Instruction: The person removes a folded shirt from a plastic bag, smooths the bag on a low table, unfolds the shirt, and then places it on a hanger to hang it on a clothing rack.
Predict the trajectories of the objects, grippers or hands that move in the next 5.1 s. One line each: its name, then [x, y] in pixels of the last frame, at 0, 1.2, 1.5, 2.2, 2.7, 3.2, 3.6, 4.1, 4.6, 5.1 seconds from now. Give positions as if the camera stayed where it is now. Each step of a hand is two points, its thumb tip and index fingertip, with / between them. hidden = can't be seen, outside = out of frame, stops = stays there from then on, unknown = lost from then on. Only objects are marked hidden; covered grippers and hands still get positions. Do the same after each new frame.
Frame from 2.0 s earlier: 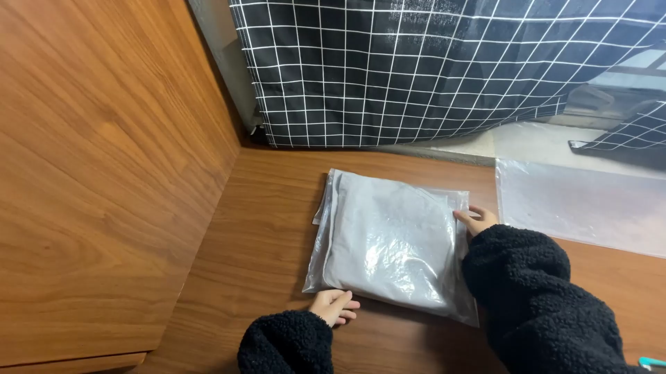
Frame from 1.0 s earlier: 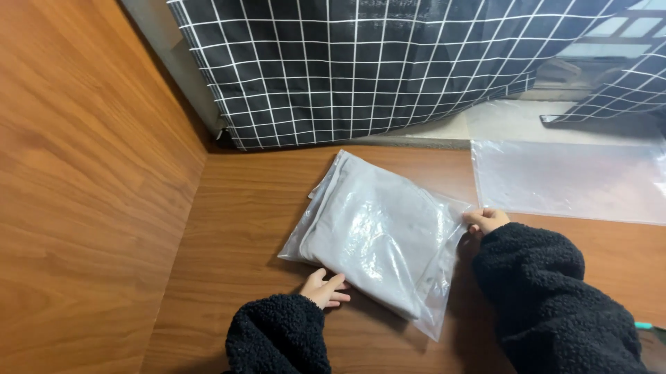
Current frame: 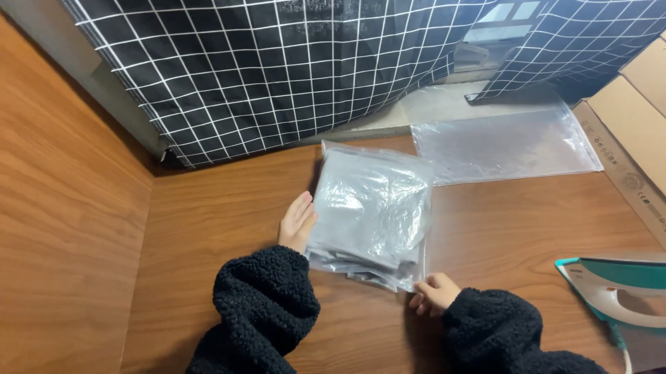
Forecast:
clear plastic zip bag: [369, 216] [336, 207] [337, 203] [337, 189] [338, 182] [338, 192] [342, 216] [344, 227] [348, 234] [346, 235]
folded light gray shirt: [369, 211] [338, 200] [338, 197] [337, 186] [338, 179] [334, 171] [335, 180] [339, 183] [340, 186] [336, 189]
left hand: [315, 219]/[308, 196] [302, 276]/[270, 238] [303, 277]/[274, 234] [281, 232]/[261, 203] [281, 223]/[272, 227] [258, 208]/[265, 226] [273, 240]/[270, 242] [276, 284]/[272, 283] [282, 313]/[277, 308] [285, 320]/[278, 314]
right hand: [419, 284]/[417, 292] [423, 225]/[426, 221] [418, 233]/[425, 208] [404, 237]/[406, 214] [410, 222]/[407, 217] [409, 195]/[409, 212] [408, 214]/[413, 229] [419, 251]/[427, 259] [437, 291]/[442, 298] [426, 288]/[414, 288]

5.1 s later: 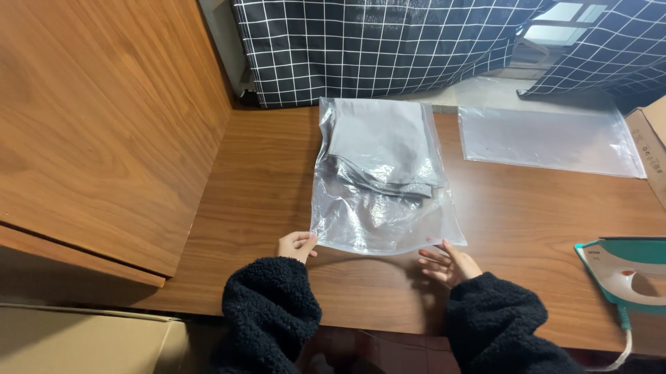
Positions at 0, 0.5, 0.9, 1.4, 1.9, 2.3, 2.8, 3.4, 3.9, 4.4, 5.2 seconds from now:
left hand: [317, 239]/[311, 237] [310, 232]/[308, 244] [306, 234]/[305, 242] [304, 236]/[301, 241] [302, 237]/[299, 242] [300, 236]/[296, 242] [297, 235]/[294, 241] [298, 234]/[295, 241] [340, 247]/[332, 233] [363, 247]/[360, 230] [360, 248]/[356, 247]
right hand: [445, 240]/[433, 243] [336, 241]/[335, 244] [311, 233]/[309, 251] [322, 232]/[320, 246] [369, 238]/[367, 249] [413, 243]/[410, 254] [445, 248]/[440, 259] [447, 244]/[437, 251] [424, 247]/[427, 253] [428, 252]/[429, 258] [400, 255]/[388, 255]

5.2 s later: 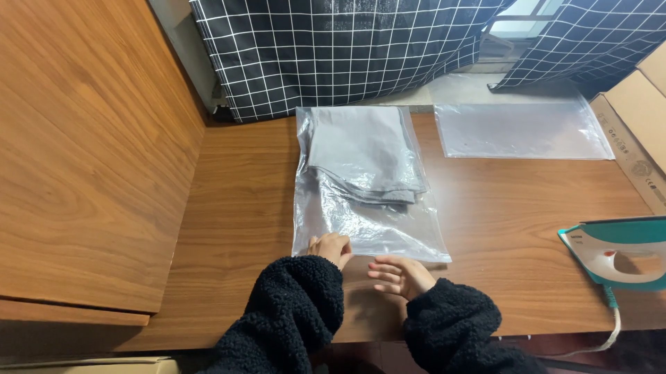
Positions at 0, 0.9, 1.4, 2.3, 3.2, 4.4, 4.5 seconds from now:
clear plastic zip bag: [364, 187] [363, 182] [362, 188] [371, 189] [357, 191] [364, 239] [357, 237]
folded light gray shirt: [361, 153] [361, 153] [361, 153] [361, 154] [335, 157] [331, 215] [332, 213]
left hand: [349, 254]/[345, 253] [349, 246]/[341, 245] [348, 234]/[348, 233] [330, 238]/[319, 242] [350, 265]/[352, 270] [251, 208]/[250, 209] [244, 208]/[241, 210]
right hand: [389, 257]/[377, 258] [370, 246]/[376, 241] [381, 259]/[384, 256] [393, 182]/[399, 200] [372, 179]/[383, 192] [367, 202]/[382, 209] [371, 198]/[390, 207]

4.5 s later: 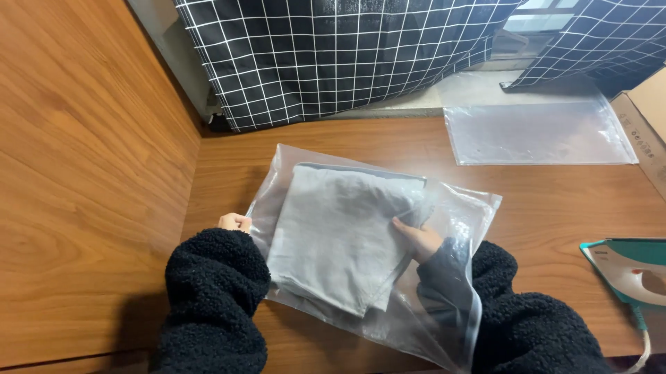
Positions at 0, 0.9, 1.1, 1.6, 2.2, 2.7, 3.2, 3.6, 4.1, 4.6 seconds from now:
clear plastic zip bag: [369, 252] [334, 239] [335, 232] [311, 222] [316, 218] [309, 221] [326, 217] [318, 224] [315, 230] [347, 214]
folded light gray shirt: [346, 235] [412, 253] [431, 251] [518, 248] [516, 228] stops
left hand: [248, 221]/[245, 222] [220, 213]/[221, 214] [219, 208]/[222, 210] [207, 213]/[200, 212] [314, 232]/[297, 206] [407, 293]/[403, 261] [396, 318]/[405, 291] [355, 334]/[370, 318] [323, 346]/[346, 337] [320, 326]/[318, 305]
right hand: [387, 216]/[405, 222] [463, 225]/[471, 221] [485, 223]/[493, 222] [587, 252]/[582, 261] [550, 276]/[538, 288] [520, 271]/[495, 277] [452, 265]/[438, 258] [427, 242]/[428, 246] [426, 205]/[420, 209] [462, 231]/[457, 229]

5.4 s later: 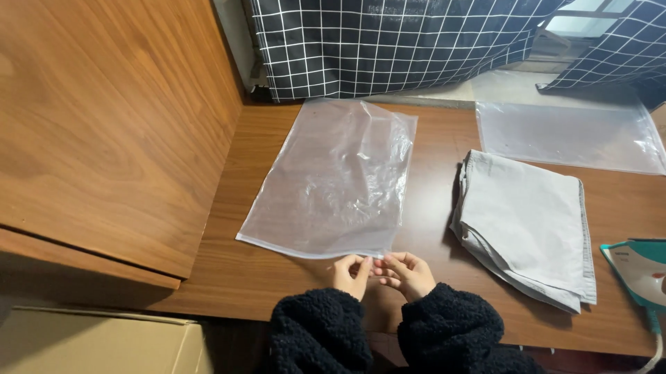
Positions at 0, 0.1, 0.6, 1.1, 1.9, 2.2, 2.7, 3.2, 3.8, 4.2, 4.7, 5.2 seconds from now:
clear plastic zip bag: [335, 179] [334, 179] [331, 180] [333, 181] [361, 183] [369, 182] [373, 183] [378, 192] [350, 188] [354, 190] [353, 195] [347, 194]
left hand: [374, 258]/[372, 268] [374, 265]/[373, 276] [371, 267]/[373, 271] [356, 262]/[356, 264] [294, 254]/[297, 257] [290, 253]/[292, 257] [289, 254]/[293, 255] [331, 281]/[328, 278] [359, 291]/[359, 293] [332, 286]/[329, 289] [332, 271]/[333, 275] [313, 250]/[310, 251]
right hand: [385, 255]/[385, 257] [386, 258]/[383, 259] [376, 267]/[375, 274] [384, 267]/[383, 271] [457, 252]/[454, 253] [467, 252]/[465, 252] [478, 250]/[475, 249] [422, 239]/[415, 249] [387, 248]/[393, 219] [396, 253]/[395, 242] [411, 253]/[407, 243] [479, 264]/[494, 227]

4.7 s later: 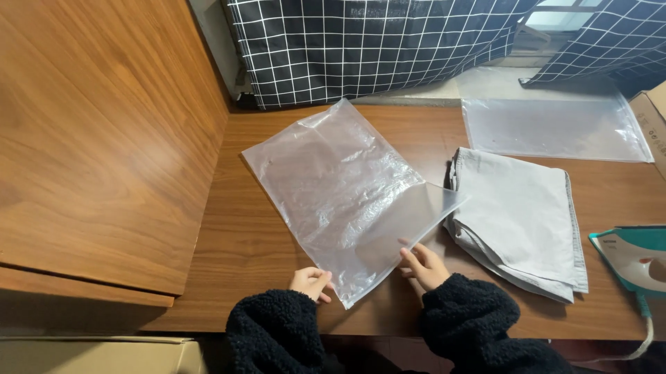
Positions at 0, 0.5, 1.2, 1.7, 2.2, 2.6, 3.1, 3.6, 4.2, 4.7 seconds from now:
clear plastic zip bag: [343, 197] [337, 196] [335, 182] [335, 182] [335, 182] [335, 182] [335, 182] [335, 182] [335, 182] [351, 203]
folded light gray shirt: [515, 218] [513, 214] [524, 227] [521, 233] [530, 247] [568, 258] [612, 274] [639, 278] [623, 253] [623, 253]
teal and white iron: [635, 260] [635, 260] [635, 260] outside outside outside outside outside outside hidden
left hand: [327, 275]/[328, 278] [306, 254]/[304, 255] [419, 222]/[405, 191] [466, 218]/[438, 191] [464, 239]/[446, 212] [492, 255]/[476, 223] [533, 273]/[510, 238] [565, 283]/[531, 246] [437, 201]/[416, 170] [336, 249]/[326, 214]
right hand: [404, 252]/[399, 241] [471, 257]/[484, 220] [659, 311]/outside outside outside outside outside outside outside [384, 257]/[395, 230]

